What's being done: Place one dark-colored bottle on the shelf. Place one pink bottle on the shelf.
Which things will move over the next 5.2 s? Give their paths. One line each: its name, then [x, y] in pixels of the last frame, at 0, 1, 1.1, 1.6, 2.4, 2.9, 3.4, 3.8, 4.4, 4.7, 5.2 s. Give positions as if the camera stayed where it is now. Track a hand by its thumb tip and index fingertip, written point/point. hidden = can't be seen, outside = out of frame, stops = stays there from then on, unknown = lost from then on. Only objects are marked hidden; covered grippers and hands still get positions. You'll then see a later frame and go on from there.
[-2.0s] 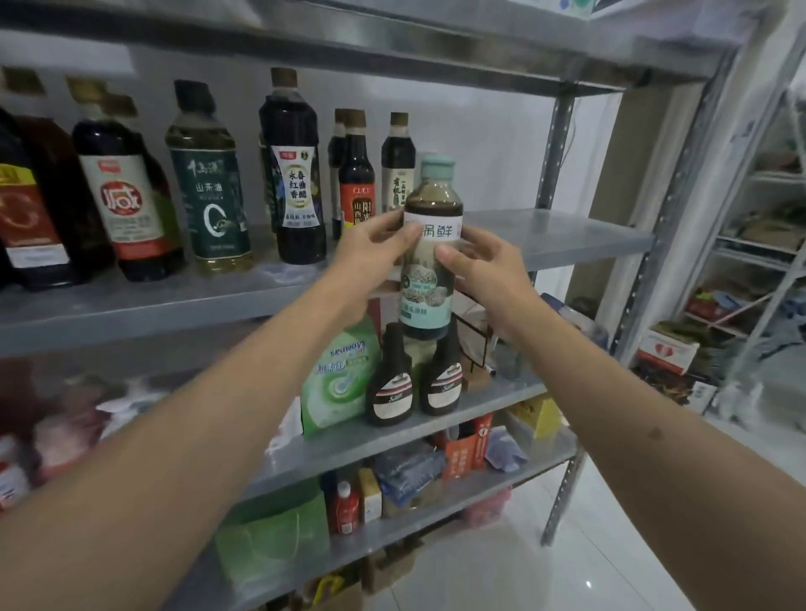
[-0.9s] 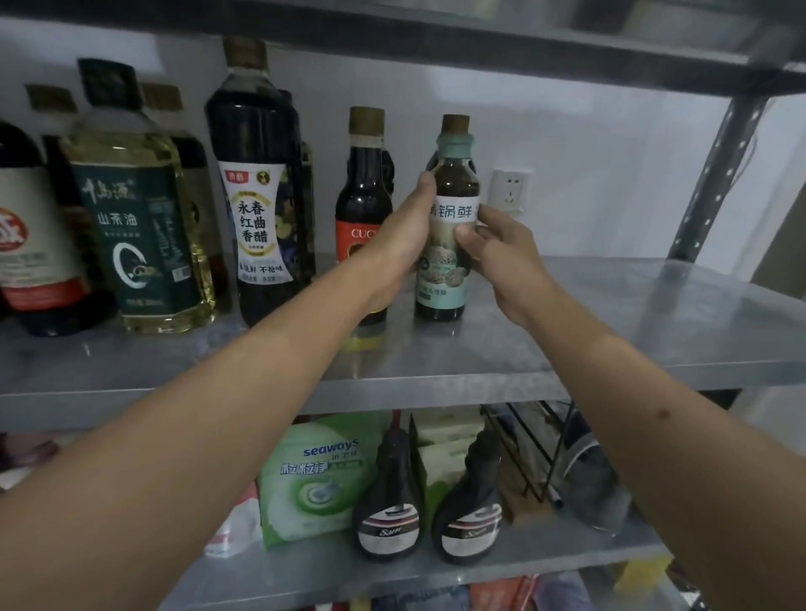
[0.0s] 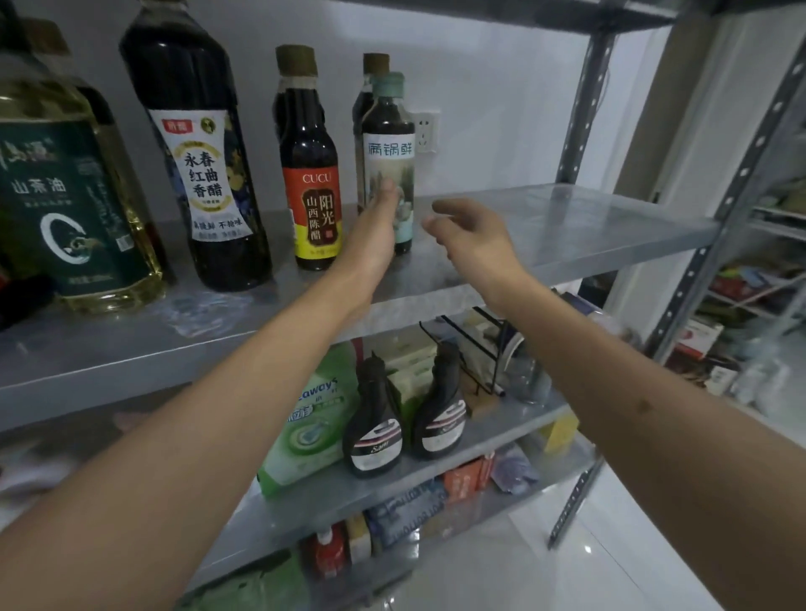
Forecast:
left hand: [390, 182]/[403, 185] outside/[655, 529] outside unknown
right hand: [427, 217]/[432, 205] outside outside unknown

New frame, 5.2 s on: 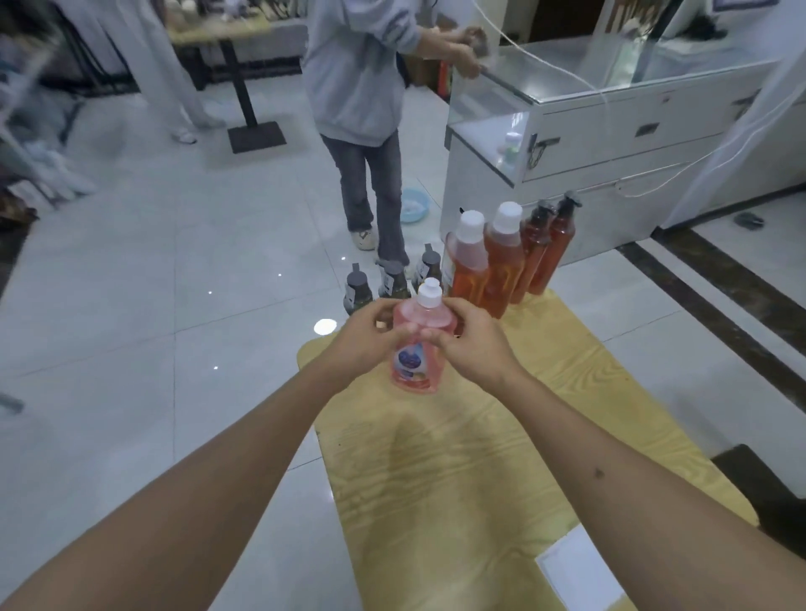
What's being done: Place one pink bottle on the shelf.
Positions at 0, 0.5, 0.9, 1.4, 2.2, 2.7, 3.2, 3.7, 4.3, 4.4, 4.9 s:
pink bottle with white cap: [421, 338] [255, 397] outside hidden hidden hidden hidden hidden hidden hidden hidden
left hand: [419, 323]/[409, 303] [228, 361]/[226, 345] outside unknown
right hand: [414, 331]/[431, 304] [238, 371]/[261, 315] outside unknown

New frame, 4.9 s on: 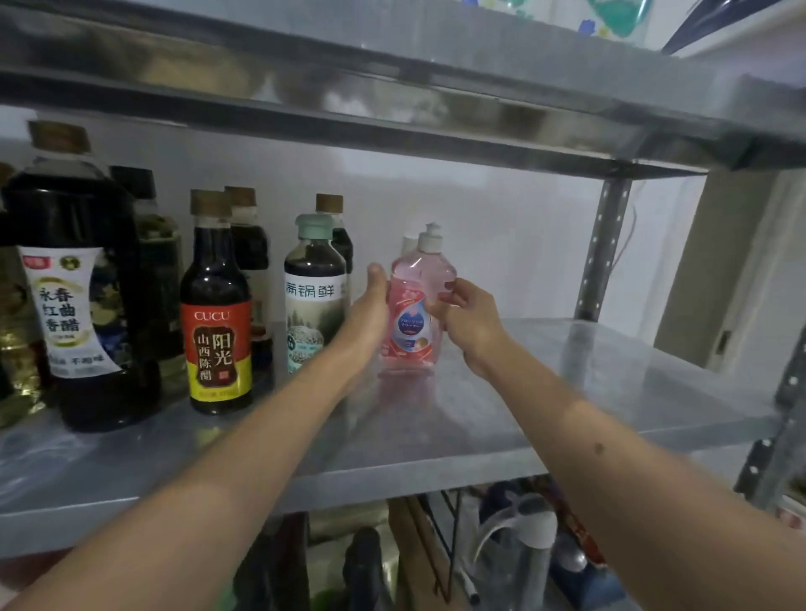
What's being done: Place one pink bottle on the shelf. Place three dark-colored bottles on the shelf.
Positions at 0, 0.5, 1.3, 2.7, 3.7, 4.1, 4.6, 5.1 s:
pink bottle with white cap: [416, 304] [402, 292] [393, 300] stops
left hand: [379, 265]/[422, 293] [380, 255]/[411, 273] [382, 270]/[402, 291] outside/[472, 578] unknown
right hand: [427, 305]/[430, 289] [410, 294]/[407, 281] [410, 312]/[425, 294] outside unknown

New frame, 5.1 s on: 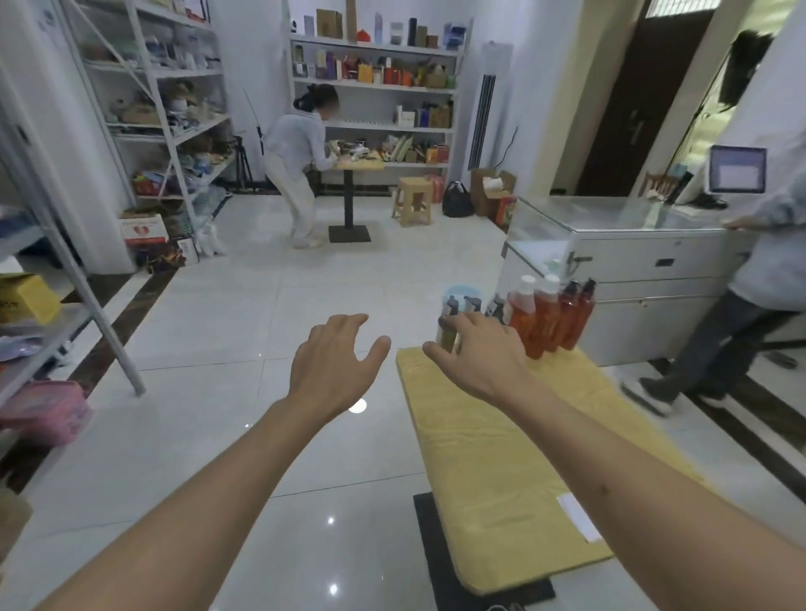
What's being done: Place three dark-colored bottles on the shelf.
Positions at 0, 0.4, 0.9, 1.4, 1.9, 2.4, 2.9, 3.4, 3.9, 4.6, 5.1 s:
dark green pump bottle: [447, 325] [447, 325] [447, 325] [447, 325] [448, 323] [446, 324] [422, 319] [315, 326] [70, 369] outside outside
left hand: [382, 334]/[365, 313] [459, 330]/[441, 311] [455, 314]/[441, 305] [447, 292]/[444, 294] [433, 282]/[443, 300] [435, 283]/[456, 296] [418, 307]/[419, 296] [327, 330]/[312, 310] [92, 364]/[50, 334] outside outside
right hand: [426, 339]/[447, 318] [498, 340]/[513, 332] [499, 325]/[514, 319] [466, 308]/[476, 309] [446, 305]/[456, 306] [450, 301]/[456, 305] [429, 291]/[426, 285] [319, 283]/[311, 272] [87, 354]/[88, 338] outside outside

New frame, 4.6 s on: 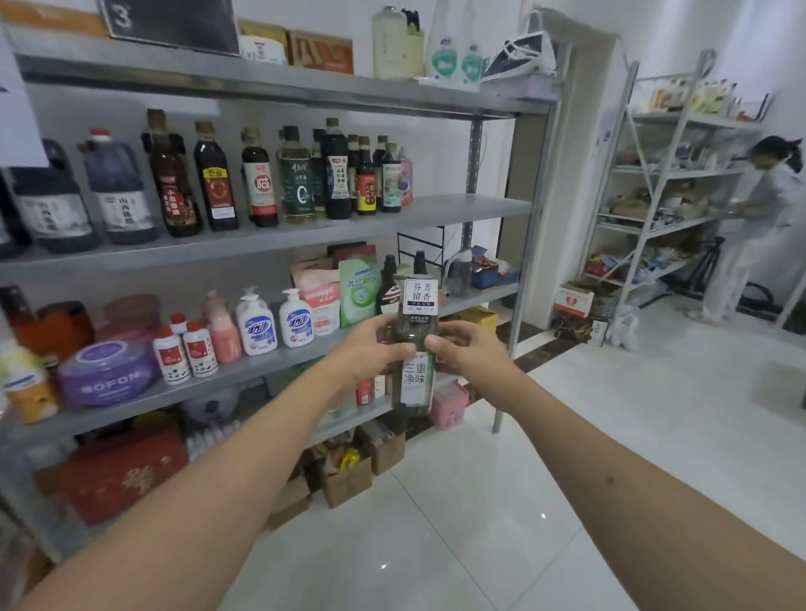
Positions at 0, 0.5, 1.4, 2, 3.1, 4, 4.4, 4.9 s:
dark green pump bottle: [417, 338] [405, 276] [436, 211] [431, 186] [416, 181] stops
left hand: [414, 351]/[411, 319] [403, 275]/[394, 259] [437, 210]/[430, 199] [430, 182]/[423, 177] [415, 162]/[428, 166] [435, 175]/[431, 182] [464, 197]/[462, 204] [480, 217]/[479, 218]
right hand: [429, 341]/[431, 332] [410, 276]/[415, 264] [442, 211]/[440, 203] [436, 183]/[435, 179] [420, 185]/[418, 178] [446, 191]/[445, 188] [475, 200]/[477, 200] [498, 222]/[503, 218]

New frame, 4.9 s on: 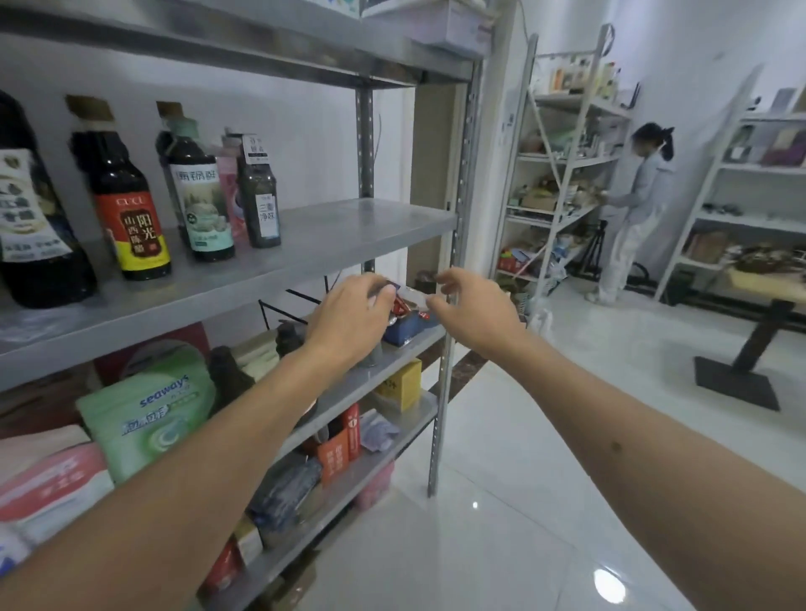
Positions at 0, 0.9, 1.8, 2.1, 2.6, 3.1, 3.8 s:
left hand: [389, 283]/[388, 279] outside/[692, 589] unknown
right hand: [428, 293]/[436, 276] outside unknown

